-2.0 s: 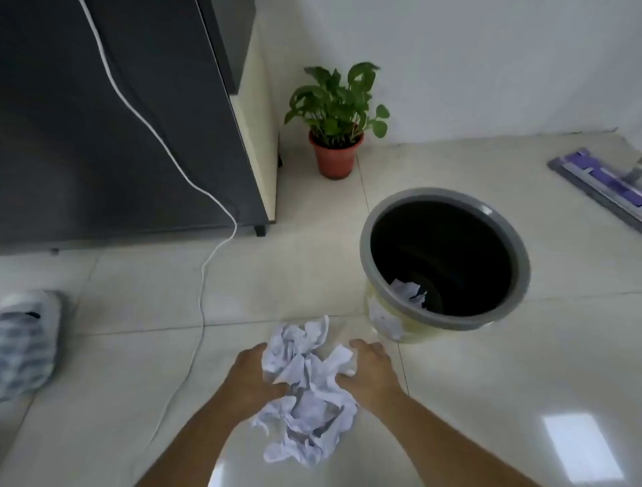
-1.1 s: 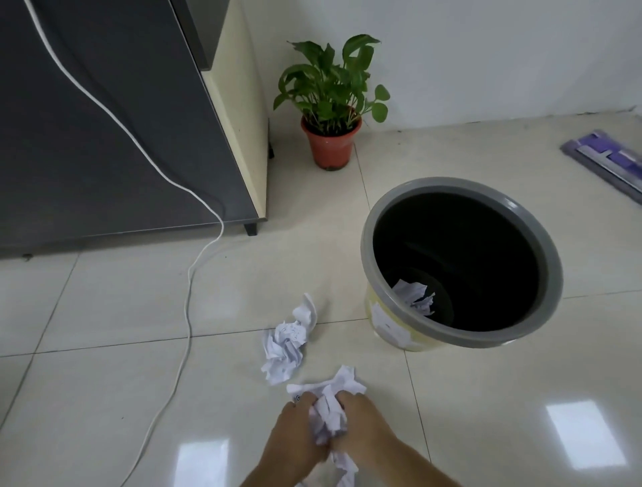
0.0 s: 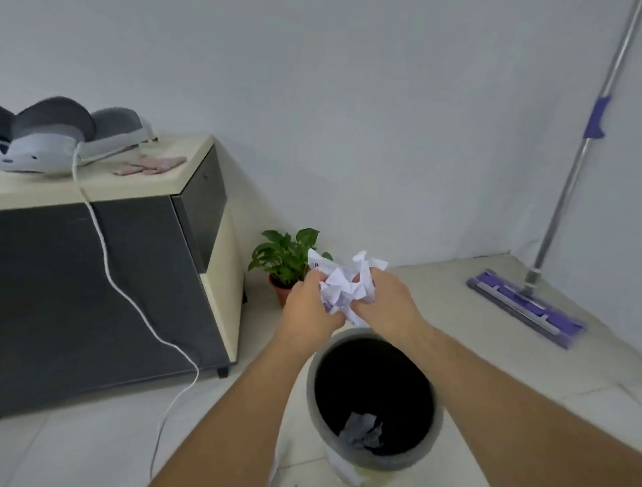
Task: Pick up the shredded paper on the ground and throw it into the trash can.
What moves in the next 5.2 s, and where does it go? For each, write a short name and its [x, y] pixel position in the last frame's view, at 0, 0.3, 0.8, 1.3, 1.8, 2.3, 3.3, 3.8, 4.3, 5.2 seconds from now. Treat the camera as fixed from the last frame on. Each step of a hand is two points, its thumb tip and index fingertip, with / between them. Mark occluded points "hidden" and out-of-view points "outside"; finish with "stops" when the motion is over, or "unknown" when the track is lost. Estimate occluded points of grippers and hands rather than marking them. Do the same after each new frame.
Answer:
large bunch of crumpled white paper: [344, 286] [377, 277] [379, 297] [382, 344] [369, 426] stops
small bunch of crumpled white paper: outside outside outside outside outside outside outside [256, 405] [362, 294] [387, 303]
left hand: [345, 305]/[335, 286] [378, 295]/[372, 281] [382, 326]/[368, 291] [380, 380]/[368, 322] [304, 402]/[284, 341] outside/[251, 456] outside [262, 429]/[248, 399] [376, 318]/[355, 283] [406, 327]/[384, 292]
right hand: [351, 291]/[351, 292] [392, 273]/[390, 280] [393, 311]/[395, 298] [394, 364]/[398, 322] [315, 383]/[324, 366] outside/[279, 484] outside [268, 427]/[266, 412] [374, 317]/[380, 293] [407, 324]/[409, 298]

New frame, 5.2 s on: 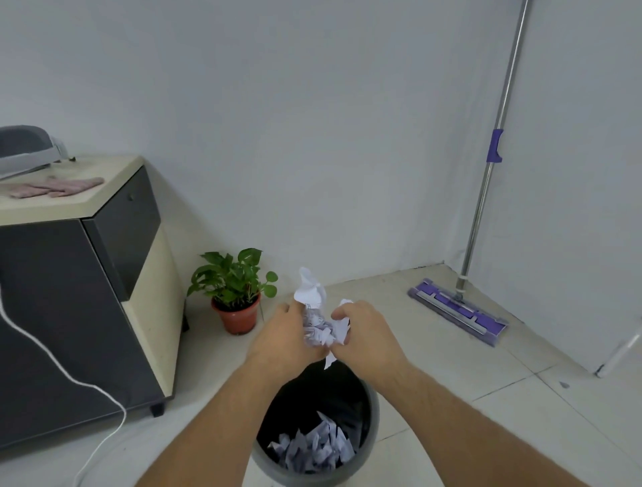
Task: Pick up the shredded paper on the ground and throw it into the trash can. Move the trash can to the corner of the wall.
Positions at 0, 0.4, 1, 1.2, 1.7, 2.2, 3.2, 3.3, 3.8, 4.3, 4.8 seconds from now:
small bunch of crumpled white paper: [320, 319] [313, 372] [311, 431] [311, 431] [311, 431] [311, 431] hidden hidden hidden hidden hidden
white paper scraps with black print: outside outside outside outside outside outside [291, 293] [298, 302] [310, 386] hidden hidden
left hand: [329, 341]/[311, 308] [317, 391]/[294, 330] outside outside outside outside [284, 310]/[277, 282] [288, 319]/[282, 291] [311, 379]/[297, 326] [256, 399]/[229, 380] [260, 422]/[249, 416]
right hand: [329, 338]/[332, 313] [326, 368]/[329, 326] outside outside outside outside [310, 300]/[304, 292] [316, 310]/[311, 300] [325, 374]/[328, 337] [365, 380]/[383, 358] [373, 421]/[367, 400]

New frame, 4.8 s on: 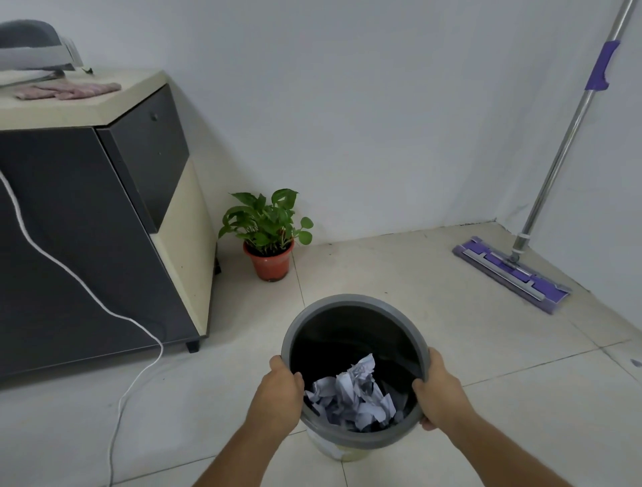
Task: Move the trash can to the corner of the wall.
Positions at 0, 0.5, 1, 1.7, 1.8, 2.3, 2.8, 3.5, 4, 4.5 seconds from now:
yellow trash can with gray rim: [355, 375] [386, 279] hidden hidden hidden hidden hidden outside outside [528, 21]
left hand: [299, 371]/[287, 363] [303, 276]/[294, 276] unknown
right hand: [426, 383]/[419, 360] [472, 288]/[464, 267] unknown

